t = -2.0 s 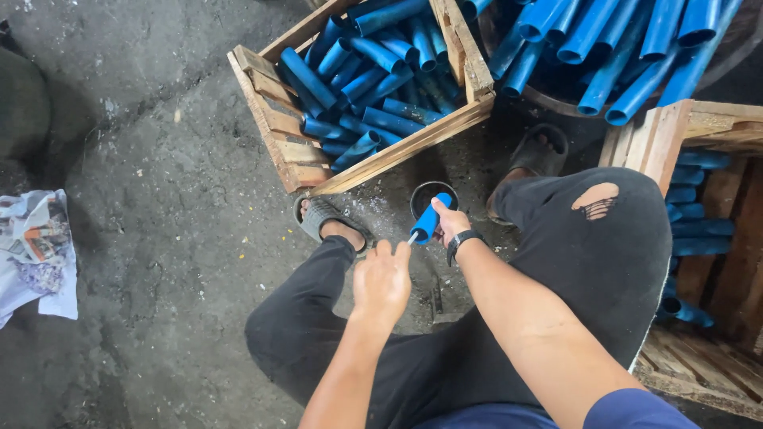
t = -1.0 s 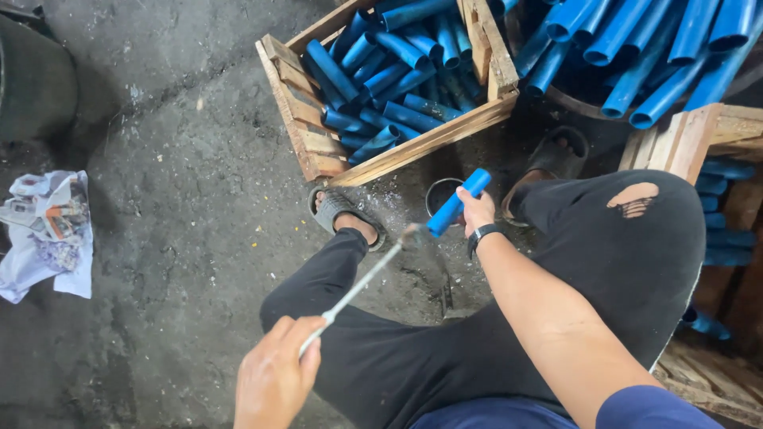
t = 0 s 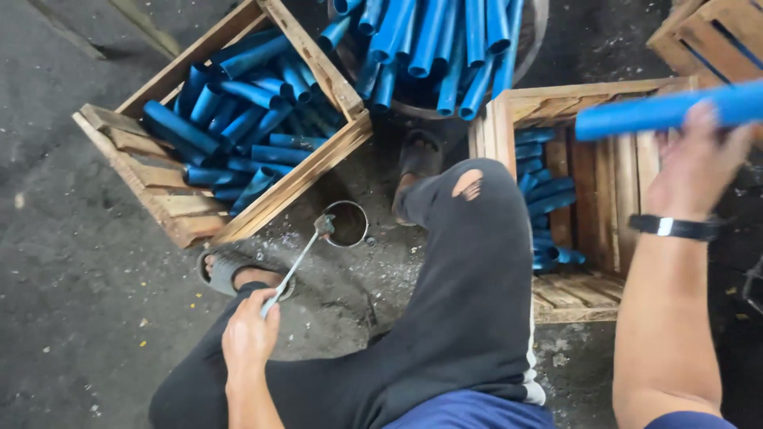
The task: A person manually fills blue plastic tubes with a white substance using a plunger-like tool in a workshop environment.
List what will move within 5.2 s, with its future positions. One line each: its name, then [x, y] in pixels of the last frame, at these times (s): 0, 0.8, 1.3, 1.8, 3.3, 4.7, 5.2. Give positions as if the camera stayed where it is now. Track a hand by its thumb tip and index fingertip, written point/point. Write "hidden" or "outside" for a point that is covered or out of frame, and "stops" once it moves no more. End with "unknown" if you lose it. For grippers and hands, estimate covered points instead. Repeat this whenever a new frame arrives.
metal rod swab tool with pale handle: [294, 268] [282, 269] [264, 265] [272, 271] [312, 269] [322, 268] [261, 339]
blue plastic tube: [674, 112] hidden hidden hidden [556, 174] stops
blue plastic tube: [253, 191] [253, 191] [244, 195] [275, 142] [341, 237] [339, 241] [343, 219]
left hand: [274, 311]/[274, 295] [267, 313]/[269, 300] [260, 306]/[262, 300] [261, 314]/[265, 304] [307, 288]/[306, 282] [320, 292]/[320, 290] [227, 418]/[232, 391]
right hand: [694, 105]/[716, 101] [265, 142]/[264, 135] [253, 184]/[247, 170] [270, 111]/[266, 99] [339, 221]/[347, 233] [328, 226]/[337, 241] [344, 200]/[340, 213]

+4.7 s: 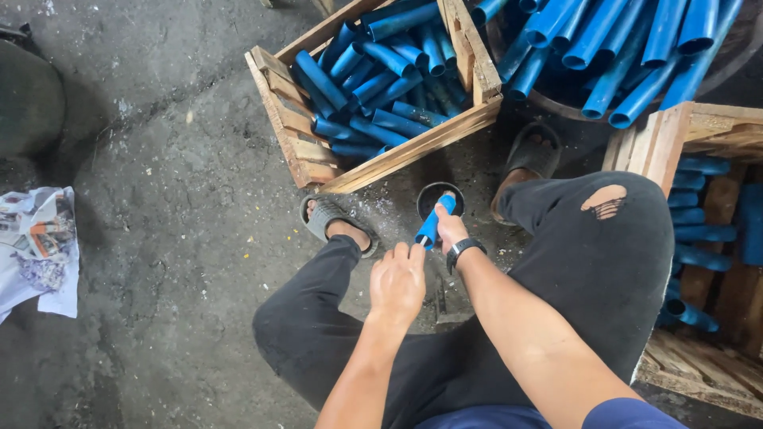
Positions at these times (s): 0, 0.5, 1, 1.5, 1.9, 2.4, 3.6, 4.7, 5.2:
metal rod swab tool with pale handle: [422, 242] [361, 289] [390, 257] [395, 241] [387, 232] [362, 218] [366, 244] [396, 248] [411, 237]
blue plastic tube: [435, 220] [446, 200] outside hidden hidden hidden [713, 270] stops
blue plastic tube: [399, 124] [399, 124] [399, 124] [399, 124] [399, 124] [373, 117] [481, 158] [442, 207] [432, 211]
left hand: [414, 264]/[415, 262] [320, 345]/[329, 324] [357, 292]/[362, 279] [367, 270]/[373, 257] [368, 261]/[371, 252] [353, 248]/[356, 249] [338, 284]/[341, 269] [381, 278]/[376, 266] [404, 253]/[400, 249]
right hand: [432, 203]/[435, 220] [455, 182]/[446, 194] outside [728, 236]/[720, 238] [456, 57]/[450, 51] [379, 124]/[372, 114] [509, 128]/[487, 134] [455, 192]/[448, 201] [442, 197]/[443, 208]

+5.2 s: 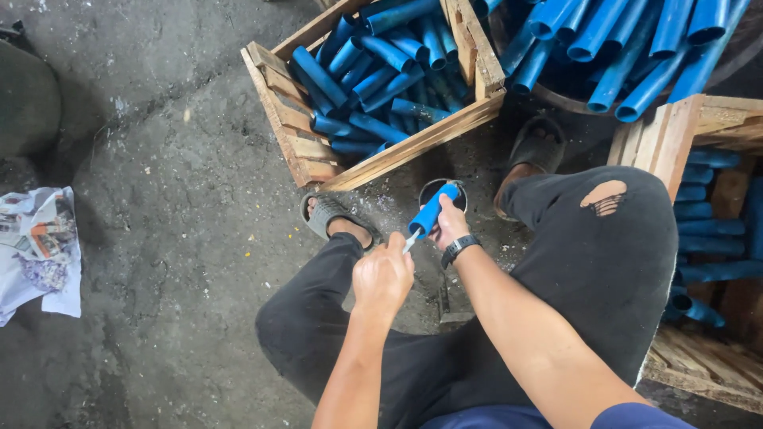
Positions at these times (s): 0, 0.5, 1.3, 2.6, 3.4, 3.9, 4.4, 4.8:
metal rod swab tool with pale handle: [411, 241] [382, 275] [413, 246] [380, 257] [394, 241] [389, 237] [389, 219] [390, 214]
blue plastic tube: [433, 211] [443, 209] [438, 215] [677, 152] [684, 288] hidden hidden hidden
blue plastic tube: [420, 111] [420, 111] [420, 111] [420, 111] [420, 111] [420, 111] [400, 105] [405, 104]
left hand: [405, 258]/[400, 253] [354, 315]/[351, 309] [405, 272]/[399, 264] [344, 298]/[343, 290] [364, 273]/[364, 268] [365, 267]/[364, 261] [374, 259]/[368, 250] [378, 254]/[371, 248]
right hand: [443, 196]/[444, 208] [454, 194]/[445, 203] [439, 198]/[439, 213] [726, 136]/[648, 109] [684, 283]/[689, 283] [677, 43]/[687, 25] [403, 115]/[405, 99] [404, 112]/[407, 98]

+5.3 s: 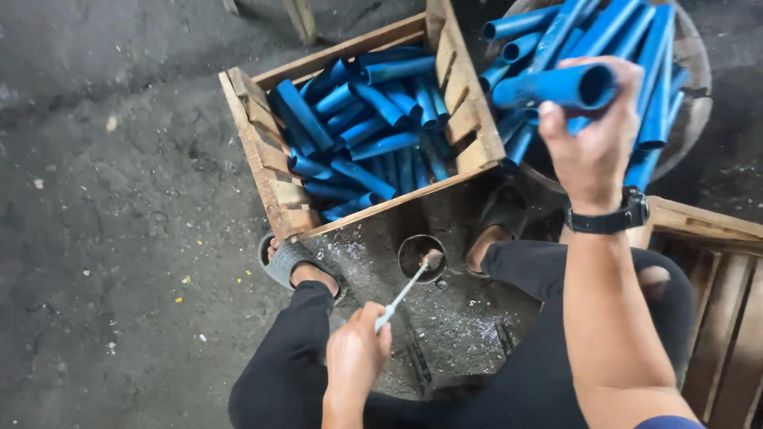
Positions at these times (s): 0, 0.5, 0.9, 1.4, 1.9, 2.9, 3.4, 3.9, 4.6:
metal rod swab tool with pale handle: [403, 292] [399, 309] [401, 298] [395, 333] [406, 364] [426, 328] [417, 384] [434, 366] [428, 329]
blue plastic tube: [554, 88] [560, 131] [559, 152] [466, 259] [444, 256] [417, 266] [430, 273] [429, 275] [421, 277]
left hand: [385, 328]/[381, 320] [380, 336]/[375, 325] [379, 331]/[376, 320] [363, 390]/[358, 373] [370, 423]/[363, 412] [420, 347]/[415, 339] outside/[386, 428] [411, 419]/[412, 407] [420, 355]/[417, 345]
right hand: [543, 105]/[572, 72] [555, 141]/[581, 120] [575, 159]/[577, 156] [481, 246]/[466, 252] [454, 246]/[443, 265] [423, 258]/[420, 268] [438, 259]/[431, 275] [434, 261]/[425, 274] [421, 264]/[423, 278]

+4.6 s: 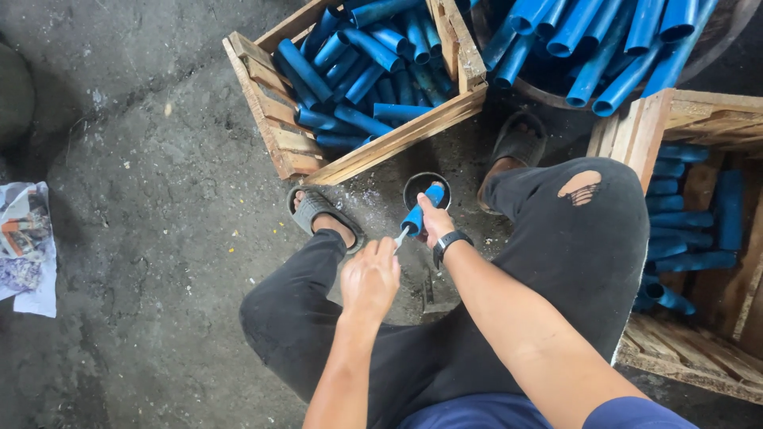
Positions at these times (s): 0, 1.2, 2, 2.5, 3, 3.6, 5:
metal rod swab tool with pale handle: [401, 238] [351, 248] [361, 226] [350, 212] [355, 210] [361, 230] [369, 251]
blue plastic tube: [422, 210] outside hidden hidden hidden hidden hidden
blue plastic tube: [402, 112] [402, 112] [402, 112] [380, 108] [386, 102] outside [435, 193]
left hand: [393, 261]/[391, 252] [310, 286]/[311, 278] [329, 257]/[330, 251] [334, 248]/[329, 238] [337, 250]/[333, 239] [339, 255]/[338, 246] [344, 284]/[341, 277]
right hand: [416, 194]/[425, 211] outside [693, 94]/[703, 85] [375, 111]/[372, 93] [377, 103]/[375, 88] outside [449, 173]/[439, 181]

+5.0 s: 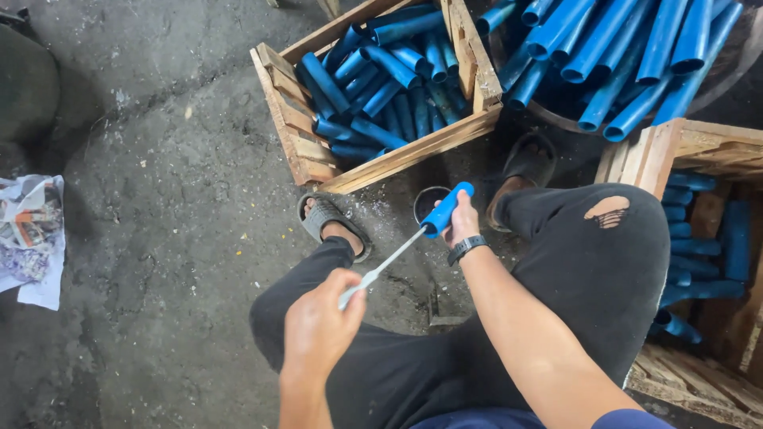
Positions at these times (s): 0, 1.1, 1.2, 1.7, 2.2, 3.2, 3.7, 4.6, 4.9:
metal rod swab tool with pale handle: [386, 263] [368, 290] [370, 292] [415, 255] [395, 277] [391, 241] [369, 222] [369, 202] [385, 229]
blue plastic tube: [447, 210] [444, 214] [443, 214] [438, 223] [440, 224] hidden hidden hidden hidden
blue plastic tube: [378, 133] [378, 133] [378, 133] [378, 133] [378, 133] [378, 133] [378, 133] [367, 90] [450, 85]
left hand: [360, 294]/[358, 287] [326, 343]/[327, 330] [329, 343]/[332, 329] [404, 284]/[405, 273] [360, 324]/[368, 307] [356, 267]/[358, 253] [347, 251]/[346, 241] [348, 238]/[348, 233] [359, 251]/[361, 243]
right hand: [464, 190]/[452, 197] [457, 199]/[448, 207] [456, 199]/[443, 208] [442, 202]/[438, 220] [450, 202]/[445, 219] [701, 264]/[703, 276] [444, 72]/[443, 66] [379, 112]/[386, 94] [458, 83]/[442, 93]

